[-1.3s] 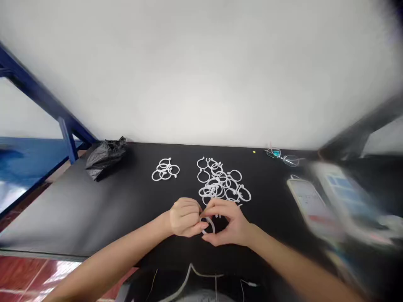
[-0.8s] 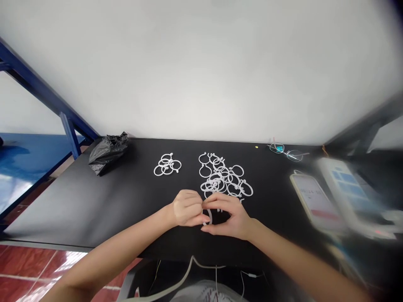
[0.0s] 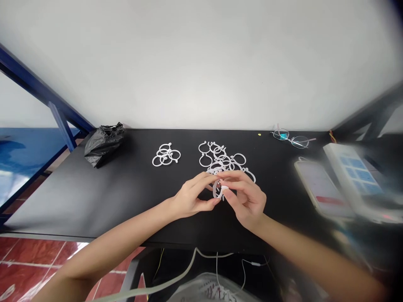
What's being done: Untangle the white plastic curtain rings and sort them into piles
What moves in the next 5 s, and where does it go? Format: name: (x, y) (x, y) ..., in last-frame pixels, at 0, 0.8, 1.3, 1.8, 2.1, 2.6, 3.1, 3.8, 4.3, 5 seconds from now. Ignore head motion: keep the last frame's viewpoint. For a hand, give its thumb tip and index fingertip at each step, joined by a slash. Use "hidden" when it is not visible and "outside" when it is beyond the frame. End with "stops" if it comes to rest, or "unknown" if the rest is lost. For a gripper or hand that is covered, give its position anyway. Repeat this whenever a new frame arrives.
white plastic curtain ring: (219, 190) (203, 177) (203, 177) (178, 153) (172, 153) (176, 152) (182, 151) stops
white plastic curtain ring: (239, 159) (239, 159) (239, 159) (239, 159) (236, 160) (245, 152) (214, 182) (210, 180) (208, 176) (174, 153)
left hand: (220, 202)/(224, 179) (208, 182)/(212, 172) (209, 181)/(215, 172) (182, 155)/(181, 148) (172, 154)/(172, 147) (190, 157)/(193, 149) (222, 193)/(222, 166) (212, 189)/(215, 186) (209, 181)/(213, 177) (178, 153)/(177, 149)
right hand: (224, 190)/(222, 186) (219, 188)/(215, 178) (221, 182)/(215, 177) (237, 155)/(238, 150) (241, 159)/(241, 159) (244, 153)/(246, 154) (208, 181)/(211, 184) (217, 179)/(212, 176) (218, 174)/(213, 175) (242, 153)/(240, 152)

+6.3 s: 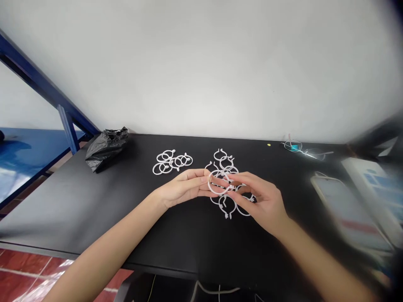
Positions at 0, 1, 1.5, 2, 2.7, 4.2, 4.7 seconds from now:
white plastic curtain ring: (219, 183) (213, 193) (175, 158) hidden hidden hidden hidden
white plastic curtain ring: (220, 155) (220, 155) (220, 155) (220, 154) (215, 187) (180, 160) hidden
left hand: (210, 177)/(211, 185) (221, 201)/(214, 187) (185, 158)/(177, 151) (217, 153)/(217, 153) (220, 185)/(221, 184) (191, 158)/(187, 155) (223, 160)/(221, 163)
right hand: (230, 191)/(227, 175) (224, 204)/(225, 183) (240, 189)/(240, 177) (256, 178)/(255, 170) (228, 193)/(221, 187) (246, 186)/(244, 177) (250, 185)/(251, 176)

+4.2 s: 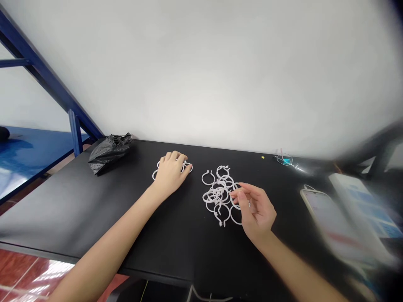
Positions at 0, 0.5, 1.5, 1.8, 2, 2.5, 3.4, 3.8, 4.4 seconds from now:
white plastic curtain ring: (222, 171) (222, 171) (211, 202) (205, 202) (205, 205) (200, 207) (169, 165) hidden hidden
left hand: (190, 165)/(187, 162) (220, 169)/(218, 171) (214, 194)/(220, 200) (217, 201)/(218, 196) (222, 213)/(213, 205) (217, 209)/(209, 210) (178, 161)/(179, 158) (210, 179)/(213, 177) (206, 175)/(211, 174)
right hand: (240, 194)/(239, 185) (244, 193)/(245, 185) (224, 203)/(220, 199) (218, 207)/(216, 209) (218, 210)/(217, 214) (214, 217)/(207, 209) (235, 184)/(232, 183) (239, 180)/(236, 178) (229, 189)/(228, 183)

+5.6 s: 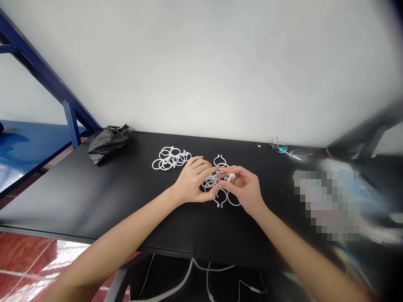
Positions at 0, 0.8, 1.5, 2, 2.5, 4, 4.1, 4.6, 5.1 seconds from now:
white plastic curtain ring: (214, 179) (218, 172) (217, 167) (209, 163) (165, 152) hidden hidden hidden hidden
white plastic curtain ring: (220, 162) (220, 162) (220, 162) (220, 162) (220, 162) (213, 159) (213, 168) (213, 175) (214, 180)
left hand: (218, 184)/(220, 173) (222, 181)/(223, 168) (218, 174)/(220, 165) (212, 169)/(210, 159) (177, 159)/(174, 149) (210, 156)/(209, 158) (213, 166)/(214, 167) (214, 170)/(219, 171) (214, 177)/(212, 189)
right hand: (220, 183)/(223, 174) (227, 171)/(226, 165) (228, 171)/(227, 171) (232, 168)/(231, 160) (243, 178)/(246, 183) (240, 172)/(237, 172) (229, 173)/(226, 162) (222, 177)/(220, 175) (217, 180)/(214, 180)

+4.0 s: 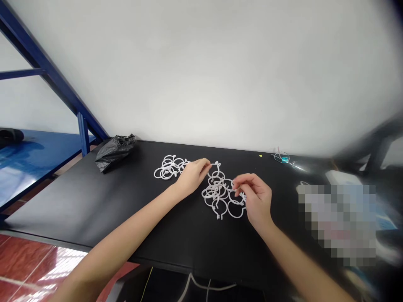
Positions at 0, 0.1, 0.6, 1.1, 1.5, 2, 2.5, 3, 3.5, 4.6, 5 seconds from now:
white plastic curtain ring: (213, 169) (212, 178) (212, 185) (213, 190) (212, 191) (199, 176) (177, 161) hidden hidden hidden hidden
left hand: (210, 166)/(210, 168) (213, 176)/(214, 177) (214, 180)/(219, 181) (213, 187)/(211, 199) (213, 187)/(211, 200) (206, 175)/(204, 180) (184, 157)/(184, 158) (188, 165)/(194, 162) (213, 196)/(216, 180) (208, 179)/(210, 178) (205, 174)/(206, 174)
right hand: (239, 183)/(236, 183) (228, 183)/(225, 172) (221, 188)/(218, 185) (216, 190)/(214, 190) (215, 190)/(213, 191) (224, 182)/(223, 186) (227, 181)/(226, 187) (231, 179)/(228, 182) (232, 178)/(229, 181) (230, 179)/(227, 183) (224, 185)/(223, 188)

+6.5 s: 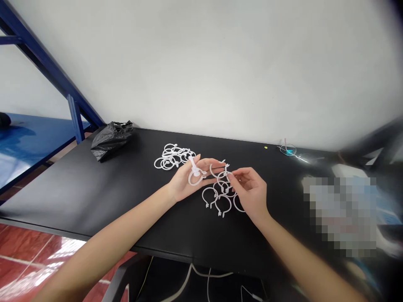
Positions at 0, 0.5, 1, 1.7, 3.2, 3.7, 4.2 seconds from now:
white plastic curtain ring: (193, 165) (210, 167) (207, 168) (216, 178) (214, 183) (216, 178) (217, 177)
white plastic curtain ring: (195, 177) (209, 180) (212, 173) (227, 174) (230, 169) (232, 173) (224, 179)
white plastic curtain ring: (218, 169) (237, 174) (228, 172) (236, 169) (241, 168) (239, 168) hidden
left hand: (202, 153)/(220, 163) (214, 165)/(223, 170) (215, 164)/(230, 167) (223, 174)/(225, 187) (220, 180)/(222, 187) (215, 178)/(216, 172) (225, 181)/(222, 189)
right hand: (229, 174)/(233, 176) (239, 168)/(241, 168) (214, 191)/(213, 179) (224, 181)/(222, 179) (230, 176)/(228, 179) (238, 178)/(231, 167) (230, 183)/(226, 175)

